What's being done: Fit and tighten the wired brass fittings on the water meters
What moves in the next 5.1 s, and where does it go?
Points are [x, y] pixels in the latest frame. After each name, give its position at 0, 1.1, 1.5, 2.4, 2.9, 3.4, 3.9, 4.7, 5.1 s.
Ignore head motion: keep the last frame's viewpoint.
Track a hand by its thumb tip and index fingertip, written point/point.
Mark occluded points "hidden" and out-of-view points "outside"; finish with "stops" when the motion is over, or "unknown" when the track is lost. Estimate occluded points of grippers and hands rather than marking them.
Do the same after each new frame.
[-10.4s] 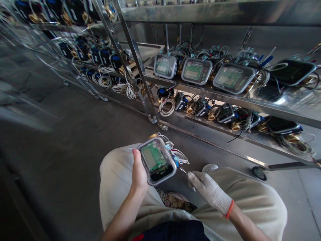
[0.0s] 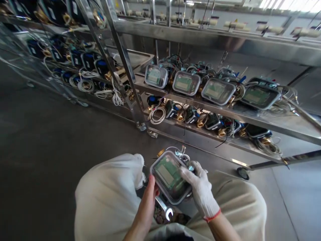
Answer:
water meter with clear lid and brass body: hidden [148, 174] [146, 176] [142, 192] [137, 195] [136, 197] [175, 208] [168, 209] [166, 210]
steel open-end wrench: hidden [163, 197] [162, 200] hidden hidden hidden [166, 172] [157, 170] [155, 170]
wired brass probe fitting: hidden hidden hidden hidden [190, 150] [199, 151] [182, 161] [186, 165] [185, 167]

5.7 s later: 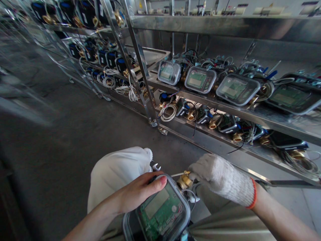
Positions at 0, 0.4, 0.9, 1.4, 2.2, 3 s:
water meter with clear lid and brass body: [158, 210] [157, 209] [157, 210] [170, 211] [146, 173] [152, 177]
steel open-end wrench: [155, 167] [155, 166] [154, 167] [159, 170] [145, 209] [148, 214]
wired brass probe fitting: [187, 173] [186, 172] [186, 172] [186, 156] [181, 184] [177, 191]
left hand: [167, 177]/[166, 193] [167, 177]/[167, 191] [167, 179]/[166, 192] [174, 178]/[174, 187] [138, 156]/[152, 156] [144, 157]/[157, 162]
right hand: [191, 174]/[194, 175] [193, 174]/[193, 175] [193, 172]/[190, 173] [184, 162]/[180, 157] [188, 189]/[186, 184] [175, 194]/[180, 191]

